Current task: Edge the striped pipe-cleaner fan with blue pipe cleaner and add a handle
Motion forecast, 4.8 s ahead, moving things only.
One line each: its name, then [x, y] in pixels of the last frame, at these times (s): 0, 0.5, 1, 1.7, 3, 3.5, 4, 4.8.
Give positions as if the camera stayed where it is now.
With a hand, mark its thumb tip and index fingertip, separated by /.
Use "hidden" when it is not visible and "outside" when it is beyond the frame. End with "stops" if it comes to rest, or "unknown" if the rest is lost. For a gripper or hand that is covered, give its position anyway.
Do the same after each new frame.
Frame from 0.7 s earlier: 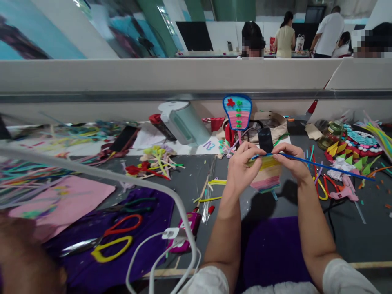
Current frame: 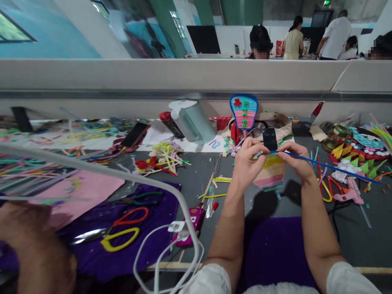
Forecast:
yellow, cream and pink striped pipe-cleaner fan: [269, 171] [269, 171] [269, 171] [266, 170] [268, 166] [266, 164] [264, 164] [264, 168]
long blue pipe cleaner: [314, 162] [311, 162] [298, 173] [287, 175] [287, 161] [284, 156] stops
left hand: [262, 155]/[269, 154] [261, 154]/[268, 155] [261, 153]/[267, 155] [259, 151]/[260, 153] [262, 150]/[261, 146] [253, 140]/[265, 144] unknown
right hand: [277, 154]/[277, 154] [284, 155]/[280, 153] [280, 157]/[280, 155] [274, 157]/[273, 156] [282, 152]/[285, 152] stops

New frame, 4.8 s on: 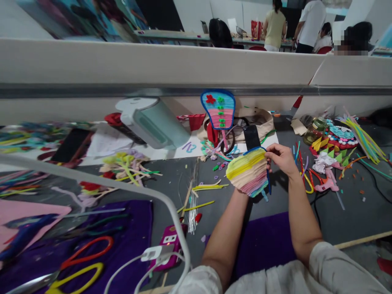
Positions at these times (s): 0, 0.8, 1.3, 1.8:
right hand: [264, 154]/[267, 154] [265, 151]/[267, 153] [286, 141]/[284, 141] [349, 179]/[347, 184]

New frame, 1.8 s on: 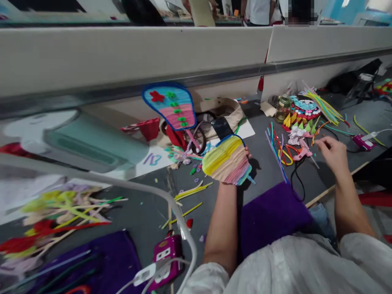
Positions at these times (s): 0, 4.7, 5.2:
pink hot glue gun: [304, 151] [240, 157] [241, 158]
right hand: [315, 142]/[315, 146] [237, 165]/[239, 165] [238, 164]/[239, 164]

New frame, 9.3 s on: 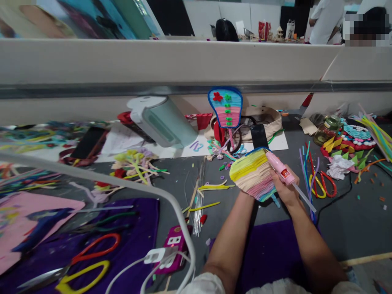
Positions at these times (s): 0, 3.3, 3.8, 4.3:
yellow, cream and pink striped pipe-cleaner fan: [252, 174] [247, 172] [246, 173] [244, 172]
long blue pipe cleaner: [266, 149] [259, 149] [257, 148] [255, 147]
left hand: [259, 162]/[269, 157] [254, 160]/[263, 157] [251, 158]/[260, 155] [252, 159]/[260, 154]

